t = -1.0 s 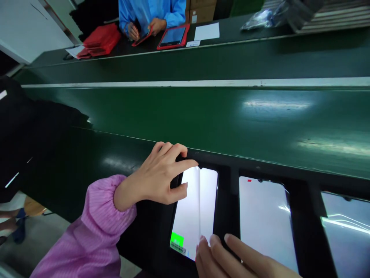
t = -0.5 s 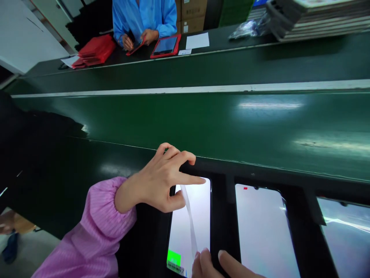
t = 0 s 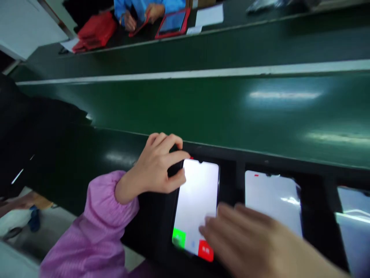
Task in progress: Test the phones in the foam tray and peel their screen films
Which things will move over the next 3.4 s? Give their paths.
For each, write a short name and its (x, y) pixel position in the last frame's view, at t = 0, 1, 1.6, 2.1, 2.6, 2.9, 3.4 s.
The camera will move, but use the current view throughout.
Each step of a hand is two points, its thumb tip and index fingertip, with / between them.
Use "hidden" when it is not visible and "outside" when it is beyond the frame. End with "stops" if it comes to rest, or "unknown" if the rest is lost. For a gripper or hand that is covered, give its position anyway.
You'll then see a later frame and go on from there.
clear screen film with label: (195, 212) (205, 164) (202, 169) (199, 185) (199, 197) stops
left hand: (182, 163)/(189, 158) outside/(182, 205) outside/(194, 241) outside/(162, 225) outside/(173, 240) (193, 276)/(190, 248) (199, 224)/(203, 207)
right hand: (216, 222)/(208, 231) (226, 171)/(230, 172) (222, 172)/(227, 170) (221, 188)/(227, 180) outside/(265, 271) outside unknown

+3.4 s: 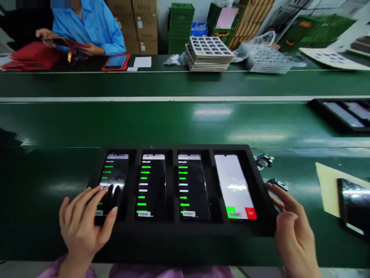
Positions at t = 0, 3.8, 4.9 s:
left hand: (113, 206)/(106, 189) (125, 179)/(120, 155) (117, 203)/(116, 186)
right hand: (287, 211)/(278, 184) (219, 227)/(209, 211) unknown

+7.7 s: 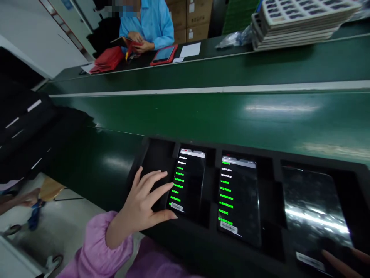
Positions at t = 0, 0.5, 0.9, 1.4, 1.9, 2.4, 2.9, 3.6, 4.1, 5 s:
left hand: (176, 213)/(172, 184) (174, 223)/(173, 195) (180, 228)/(181, 196) (179, 226)/(181, 196) (180, 230)/(182, 196) (182, 216)/(179, 183) (172, 188)/(168, 165) (173, 192)/(170, 168) (181, 176)/(181, 156) (187, 175)/(190, 159)

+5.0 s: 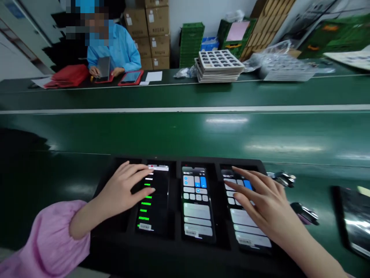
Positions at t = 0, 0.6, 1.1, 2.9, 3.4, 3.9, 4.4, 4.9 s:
black foam tray with phones: (175, 207) (175, 207) (175, 207) hidden (191, 126) stops
left hand: (152, 191)/(155, 174) (153, 189)/(153, 167) (148, 185)/(149, 173) unknown
right hand: (235, 192)/(224, 183) (214, 194)/(208, 181) (190, 187)/(187, 178) unknown

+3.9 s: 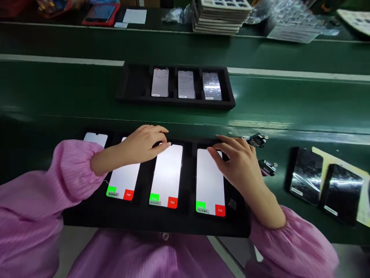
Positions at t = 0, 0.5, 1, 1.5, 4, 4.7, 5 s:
clear screen film with label: (210, 182) (210, 182) (210, 182) (214, 186) (210, 180) (236, 197) (228, 193)
clear screen film with label: (166, 176) (166, 176) (166, 176) (166, 176) hidden (150, 187) (153, 186)
left hand: (168, 141)/(164, 144) (183, 147)/(174, 148) (183, 216)/(181, 228) (167, 153)/(173, 154) unknown
right hand: (208, 144)/(210, 148) (210, 155)/(208, 159) unknown

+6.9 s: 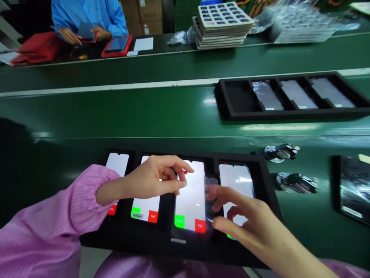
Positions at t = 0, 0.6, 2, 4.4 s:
clear screen film with label: (188, 207) (191, 191) (191, 191) hidden
clear screen film with label: (147, 197) (147, 197) (146, 187) (140, 168)
clear screen film with label: (116, 166) (116, 166) (116, 166) (95, 178)
left hand: (186, 186)/(194, 173) (144, 159)/(144, 157) (110, 163)/(117, 165) (69, 196)/(72, 202)
right hand: (210, 211)/(204, 195) (196, 183)/(206, 162) (152, 207)/(147, 214) unknown

